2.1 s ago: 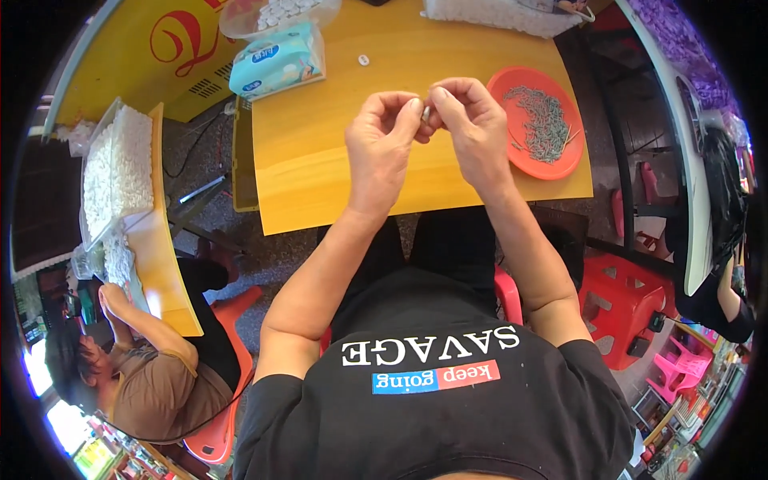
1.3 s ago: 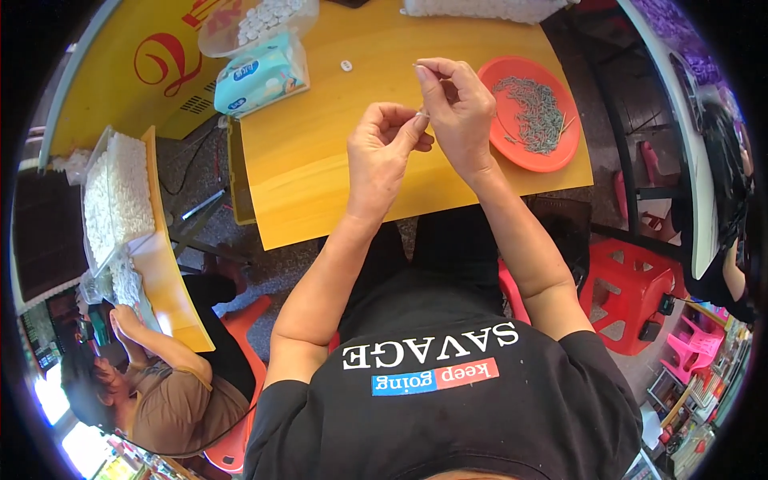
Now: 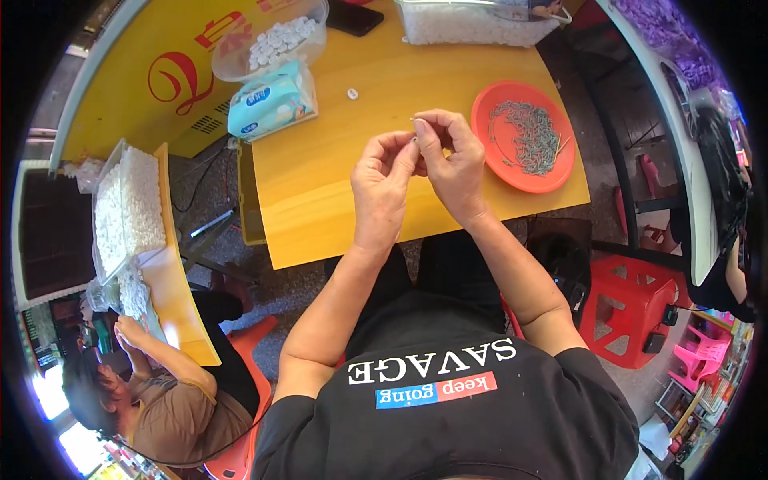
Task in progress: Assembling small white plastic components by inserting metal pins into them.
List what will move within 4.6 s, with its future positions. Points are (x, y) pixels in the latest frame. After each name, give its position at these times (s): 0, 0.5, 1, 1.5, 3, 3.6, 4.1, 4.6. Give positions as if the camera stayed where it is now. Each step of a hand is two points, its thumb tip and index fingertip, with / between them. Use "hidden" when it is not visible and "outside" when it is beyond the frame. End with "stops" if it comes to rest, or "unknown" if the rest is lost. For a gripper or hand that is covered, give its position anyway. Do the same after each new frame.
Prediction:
small white plastic piece: (415, 139) (410, 141) (402, 139) (418, 143) (405, 139) (417, 143) (356, 141) hidden
thin metal pin: hidden hidden (416, 135) (425, 144) (414, 140) (423, 143) (363, 141) hidden
left hand: (415, 144)/(415, 135) (411, 147)/(410, 146) (399, 143)/(399, 137) (416, 148)/(416, 144) (403, 143)/(405, 142) (417, 147)/(414, 148) (353, 145)/(355, 142) unknown
right hand: (419, 125)/(424, 120) (418, 126)/(417, 123) (428, 132)/(423, 134) (437, 140)/(429, 141) (424, 142)/(426, 132) (427, 140)/(428, 144) (383, 116)/(380, 116) (359, 93)/(362, 92)

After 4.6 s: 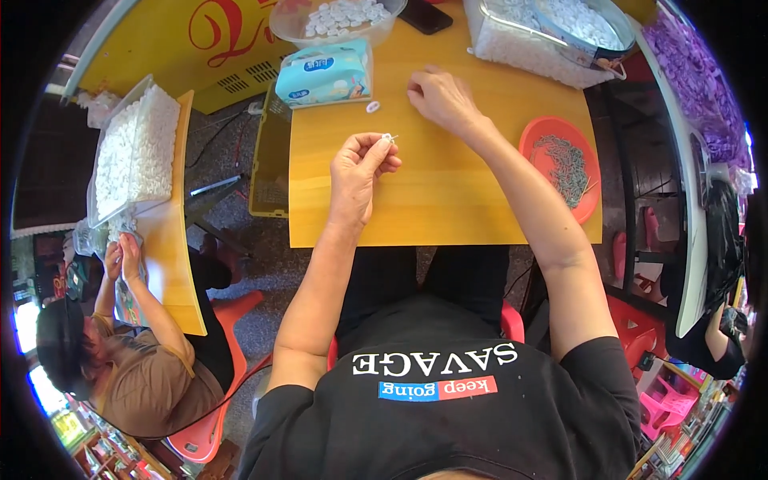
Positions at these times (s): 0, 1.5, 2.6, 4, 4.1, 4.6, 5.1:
small white plastic piece: hidden (434, 144) (445, 145) (445, 171) (436, 173) (317, 132) hidden
small white plastic piece: (373, 107) (449, 135) (458, 139) (444, 170) (435, 171) (320, 132) hidden
right hand: (413, 90)/(415, 89) (464, 141)/(450, 131) (473, 146)/(461, 137) (463, 172)/(461, 120) (451, 174)/(453, 119) (451, 166)/(437, 137) (518, 117)/(502, 106)

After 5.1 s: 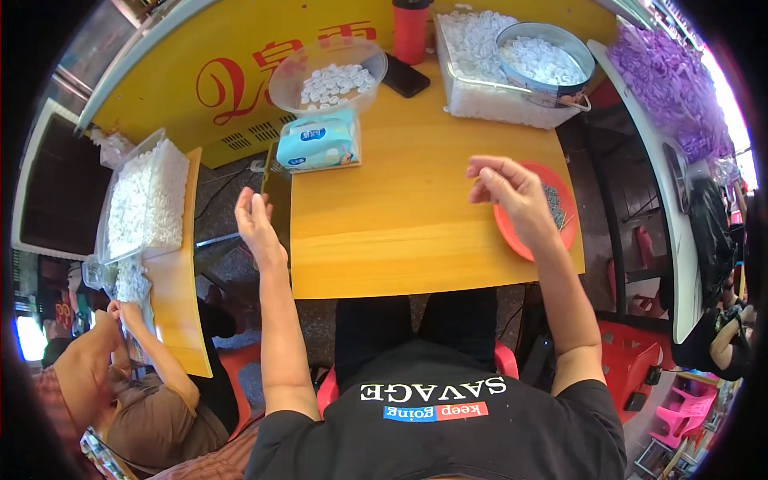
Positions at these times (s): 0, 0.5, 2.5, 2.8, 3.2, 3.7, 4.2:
handful of white plastic pieces: hidden hidden (462, 56) (464, 52) (444, 73) (413, 151) (424, 191)
left hand: (254, 196)/(247, 188) (343, 216)/(344, 199) (455, 75)/(450, 66) (449, 71)/(448, 65) (384, 98)/(394, 92) (391, 148)/(396, 135) (389, 146)/(398, 133)
right hand: (487, 171)/(473, 161) (481, 50)/(477, 46) (451, 34)/(451, 49) (459, 24)/(452, 35) (439, 44)/(423, 57) (418, 129)/(408, 140) (409, 169)/(408, 159)

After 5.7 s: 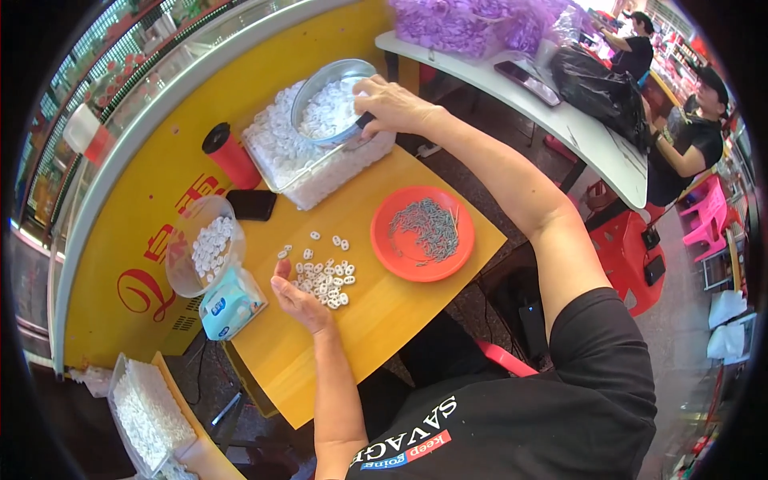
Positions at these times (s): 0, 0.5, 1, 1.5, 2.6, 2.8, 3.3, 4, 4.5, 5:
round blue tin of white pieces: (332, 104) (333, 97) (395, 69) (588, 125) (568, 120) (568, 121) (590, 128) stops
glossy dark smartphone: (527, 82) (527, 82) (527, 82) (527, 82) (527, 82) (527, 82) (527, 82) (527, 82) (509, 62) (509, 65)
right hand: (366, 131)/(359, 111) (365, 116)/(364, 101) (449, 105)/(455, 77) (613, 158)/(621, 144) (579, 145)/(590, 133) (588, 149)/(597, 138) (604, 148)/(613, 143) (514, 103)/(515, 77) (511, 79)/(517, 67) (502, 81)/(515, 75)

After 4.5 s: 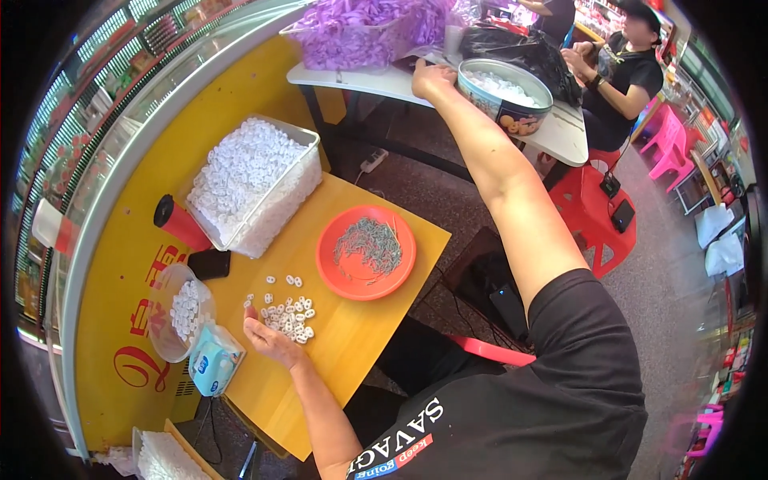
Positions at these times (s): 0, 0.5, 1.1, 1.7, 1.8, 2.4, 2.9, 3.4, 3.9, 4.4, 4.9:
round blue tin of white pieces: (504, 97) (504, 97) (504, 97) (495, 97) (488, 89) (455, 84) stops
glossy dark smartphone: (418, 60) (417, 63) (403, 73) stops
handful of white plastic pieces: hidden hidden hidden hidden hidden hidden hidden (228, 207) (215, 194) (212, 307) (248, 331)
left hand: (248, 320)/(250, 307) (249, 318)/(250, 307) (251, 320)/(249, 310) (250, 318)/(248, 309) (251, 317)/(251, 308) (248, 314)/(248, 308) (258, 319)/(257, 313) (266, 317)/(262, 314) (257, 320)/(254, 314) (238, 330)/(235, 314) (241, 323)/(240, 306)
right hand: (422, 76)/(426, 62) (413, 81)/(426, 71) (386, 58)/(411, 47) (503, 94)/(512, 101) (490, 91)/(502, 95) (246, 166)/(244, 163) (220, 226)/(218, 204) (231, 212)/(234, 211) (206, 187)/(213, 186) (203, 285)/(214, 289) (254, 321)/(248, 308)

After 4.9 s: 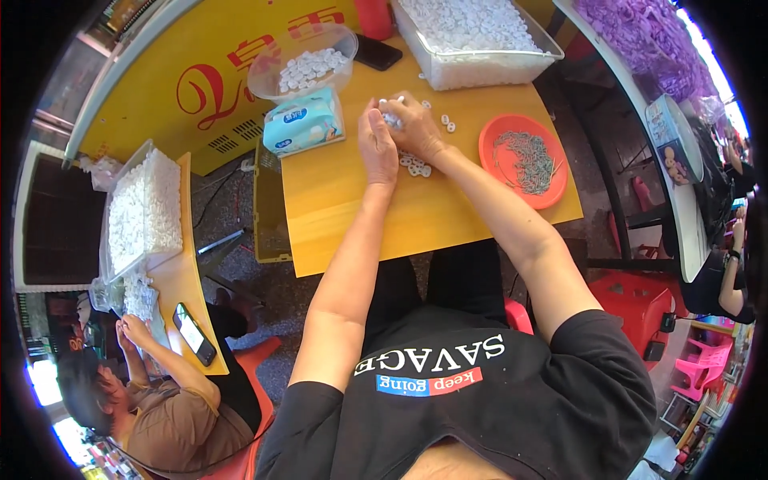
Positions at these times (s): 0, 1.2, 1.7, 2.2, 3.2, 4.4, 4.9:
handful of white plastic pieces: (392, 118) (398, 125) (398, 125) (398, 125) (445, 129) (433, 131) (379, 119)
left hand: (373, 111)/(375, 101) (352, 116)/(368, 105) (342, 108)/(362, 100) (382, 127)/(372, 113) (412, 173)/(410, 136) (403, 174)/(405, 144) (347, 179)/(352, 155)
right hand: (378, 122)/(382, 108) (396, 125)/(386, 100) (426, 96)/(412, 88) (447, 113)/(447, 93) (404, 126)/(422, 105) (396, 130)/(412, 109) (388, 121)/(407, 100)

